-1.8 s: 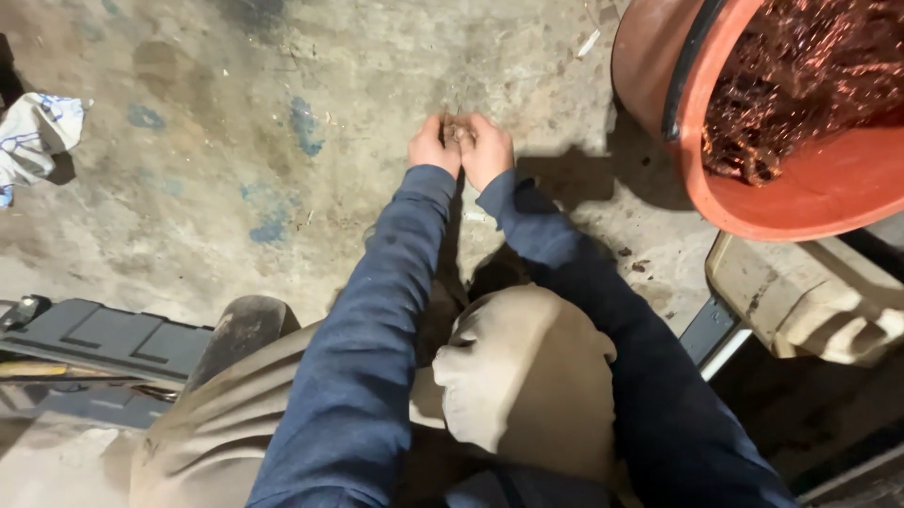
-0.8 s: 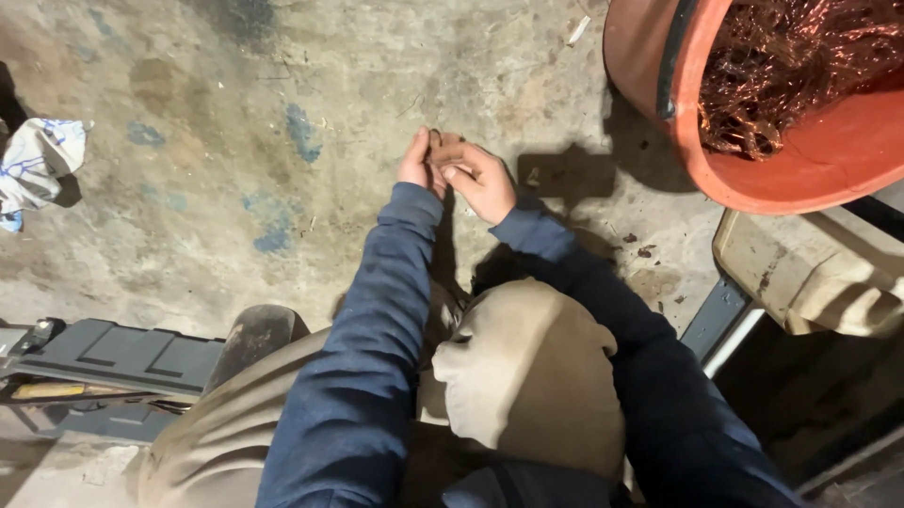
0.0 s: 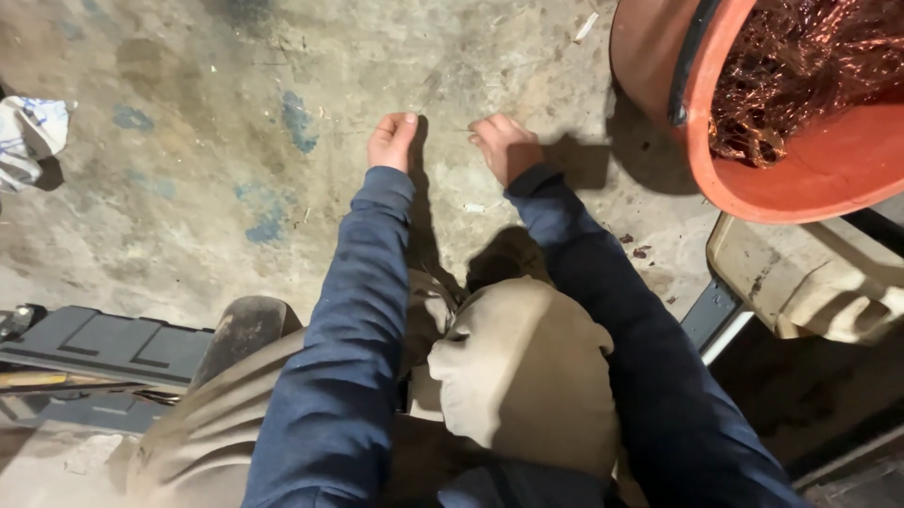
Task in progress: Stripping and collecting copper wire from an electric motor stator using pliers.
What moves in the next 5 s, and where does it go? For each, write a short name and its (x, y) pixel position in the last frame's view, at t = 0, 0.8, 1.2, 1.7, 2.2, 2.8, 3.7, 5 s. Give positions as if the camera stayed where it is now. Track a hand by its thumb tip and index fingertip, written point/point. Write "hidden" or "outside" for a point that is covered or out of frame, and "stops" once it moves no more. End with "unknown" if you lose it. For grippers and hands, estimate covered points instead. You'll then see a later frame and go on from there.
small bunch of copper wire scraps: hidden hidden hidden (522, 96) (582, 92) hidden hidden hidden
left hand: (407, 116)/(410, 121) (439, 85)/(431, 41) (444, 82)/(442, 72) (522, 78)/(526, 72) (580, 77)/(587, 80) (873, 111)/(880, 71) (323, 463)/(312, 455) outside
right hand: (473, 137)/(473, 127) (508, 136)/(509, 133) (513, 147)/(514, 146) (534, 107)/(542, 85) (563, 124)/(596, 71) (605, 290)/(610, 272) outside outside

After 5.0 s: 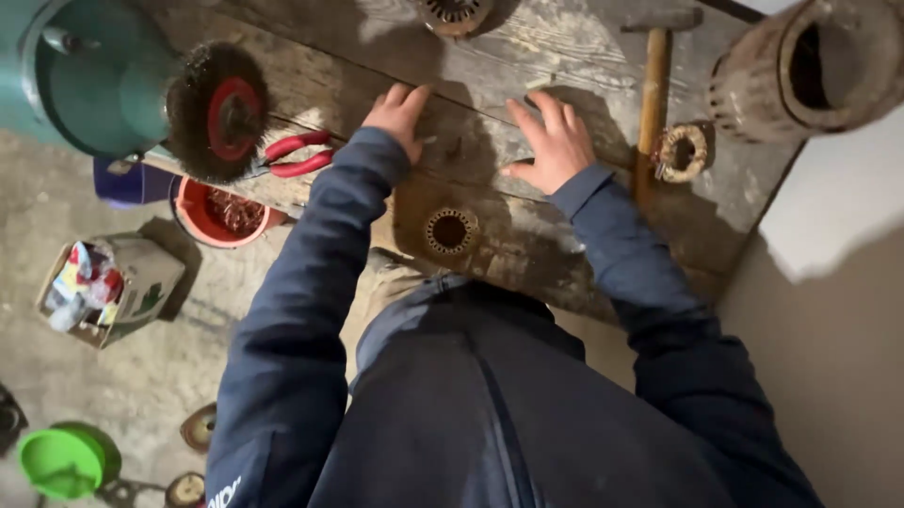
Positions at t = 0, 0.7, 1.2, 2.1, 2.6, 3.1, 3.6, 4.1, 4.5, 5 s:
handful of copper wire bits: hidden hidden (466, 102) (492, 187) (449, 189) (447, 195) (414, 194) (419, 182) (398, 189) (414, 184)
left hand: (422, 137)/(426, 82) (459, 115)/(454, 95) (488, 125)/(486, 93) (468, 150)/(507, 158) (423, 166)/(444, 163) (420, 180)/(439, 171) (391, 182)/(405, 180) (376, 165)/(411, 156) (357, 174)/(392, 166) (381, 159)/(416, 149)
right hand: (507, 173)/(515, 100) (490, 117)/(476, 106) (483, 86)/(477, 74) (604, 80)/(615, 59) (593, 71)/(603, 69) (455, 155)/(446, 145) (517, 141)/(521, 134) (431, 167)/(430, 156) (459, 94)/(464, 69) (409, 148)/(402, 138)

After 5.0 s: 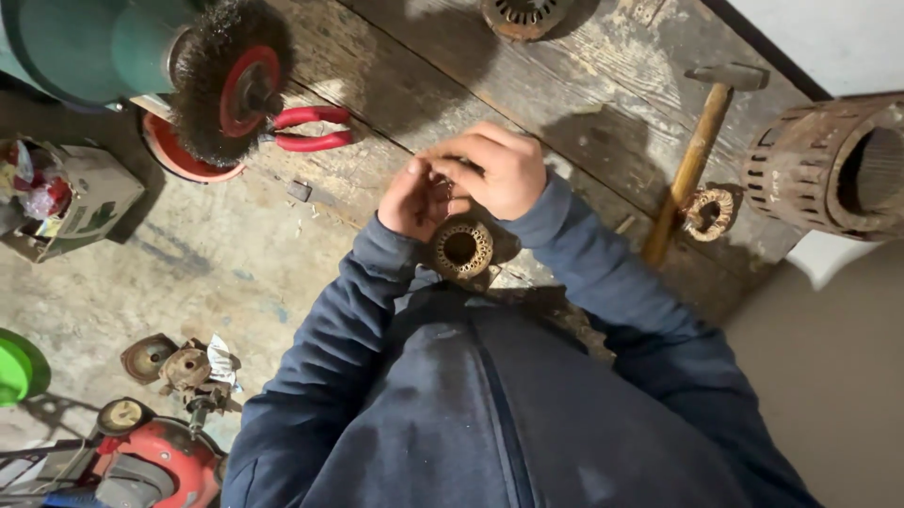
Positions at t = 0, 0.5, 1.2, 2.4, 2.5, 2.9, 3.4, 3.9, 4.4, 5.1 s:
red-handled pliers: (299, 128) (299, 128) (299, 128) (299, 128) (299, 128) (299, 128) (297, 127) (604, 275) (564, 245) (519, 251)
handful of copper wire bits: (435, 190) (397, 197) (387, 203) hidden hidden hidden hidden hidden hidden hidden
left hand: (405, 158)/(444, 152) (370, 177)/(404, 169) (358, 185)/(392, 176) (140, 179)/(163, 177) (128, 175)/(148, 169) (234, 206)/(245, 200) (288, 283)/(288, 265) (440, 300)/(444, 215) (473, 276)/(459, 203) (477, 270)/(461, 202)
right hand: (445, 162)/(439, 149) (471, 206)/(468, 187) (478, 176)/(482, 166) (360, 319)/(365, 309) (352, 318)/(356, 312) (398, 259)/(408, 254) (342, 156)/(344, 113) (603, 265)/(608, 239) (555, 247)/(571, 215) (508, 257)/(531, 203)

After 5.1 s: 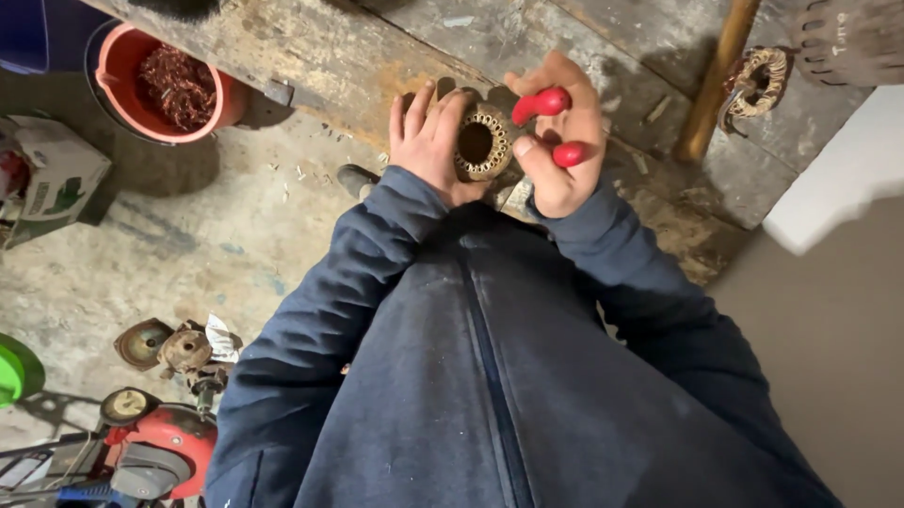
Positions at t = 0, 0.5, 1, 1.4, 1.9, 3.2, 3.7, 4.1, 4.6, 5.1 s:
red-handled pliers: (545, 130) (550, 148) (689, 87) (595, 81) (533, 124) (577, 116) (553, 122) (541, 143) (561, 108) (534, 138)
short copper winding strip: hidden hidden (598, 107) (596, 79) (594, 43) stops
right hand: (530, 143)/(558, 61) (527, 154)/(539, 111) (747, 88)/(767, 58) (597, 95)/outside (519, 145)/(551, 59) (569, 128)/(635, 48) (538, 136)/(598, 51) (517, 142)/(539, 115) (545, 131)/(638, 18) (516, 159)/(597, 80)

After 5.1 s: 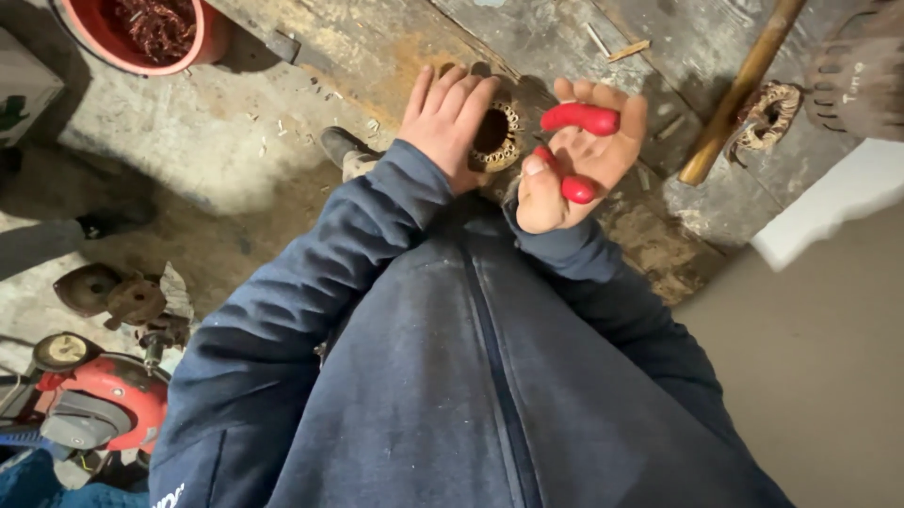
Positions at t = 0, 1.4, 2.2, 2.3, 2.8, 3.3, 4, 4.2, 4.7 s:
red-handled pliers: (562, 144) (570, 120) (578, 136) (608, 139) (618, 97) (582, 125) (679, 84) (620, 104) (570, 130)
left hand: (484, 172)/(491, 77) (473, 178)/(496, 80) (483, 176)/(499, 77) (479, 177)/(496, 77) (471, 177)/(506, 84) (461, 177)/(509, 86) (466, 181)/(499, 71) (496, 188)/(470, 76) (487, 174)/(481, 83)
right hand: (540, 162)/(640, 95) (556, 137)/(627, 67) (552, 140)/(586, 114) (600, 139)/(634, 97) (619, 120)/(708, 18) (560, 148)/(642, 72) (686, 105)/(757, 43) (614, 125)/(730, 18) (562, 144)/(610, 84)

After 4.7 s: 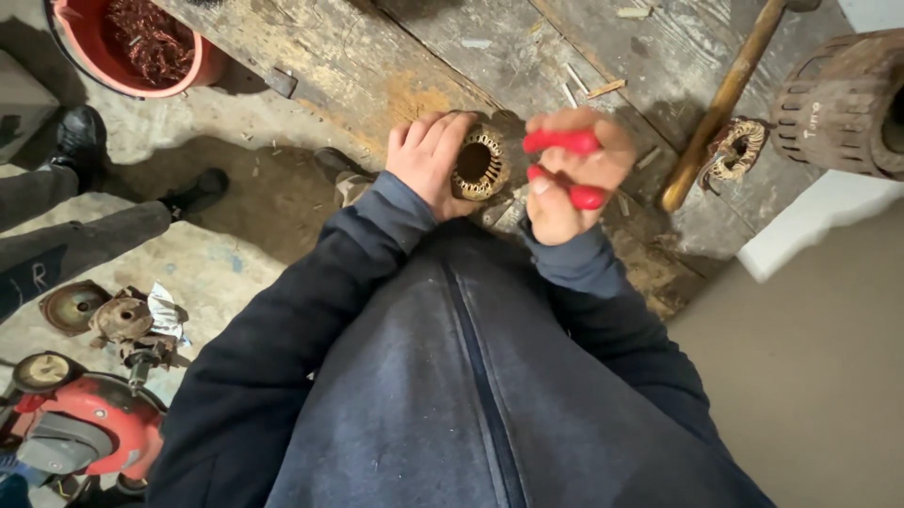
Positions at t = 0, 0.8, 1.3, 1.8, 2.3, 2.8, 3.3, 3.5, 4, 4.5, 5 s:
red-handled pliers: (554, 161) (609, 152) (571, 170) (578, 187) (580, 165) (638, 183) (572, 199) (540, 230) (585, 194) (577, 179) (578, 184)
small motor stator: (476, 164) (479, 163) (481, 163) (488, 169) (485, 168) (493, 171) (497, 165) (497, 165) (495, 174) stops
left hand: (477, 198)/(471, 113) (455, 207)/(497, 111) (482, 199)/(479, 111) (476, 208)/(496, 118) (480, 215)/(493, 118) (482, 202)/(500, 118) (534, 232)/(510, 204) (521, 245)/(506, 217) (488, 213)/(498, 117) (488, 205)/(491, 119) (491, 205)/(493, 120)
right hand: (546, 173)/(589, 121) (600, 174)/(713, 97) (542, 182)/(625, 119) (568, 188)/(610, 164) (588, 162)/(635, 137) (688, 178)/(716, 157) (691, 224)/(669, 169) (524, 228)/(547, 183) (576, 206)/(584, 157) (589, 174)/(592, 139) (593, 178)/(591, 137)

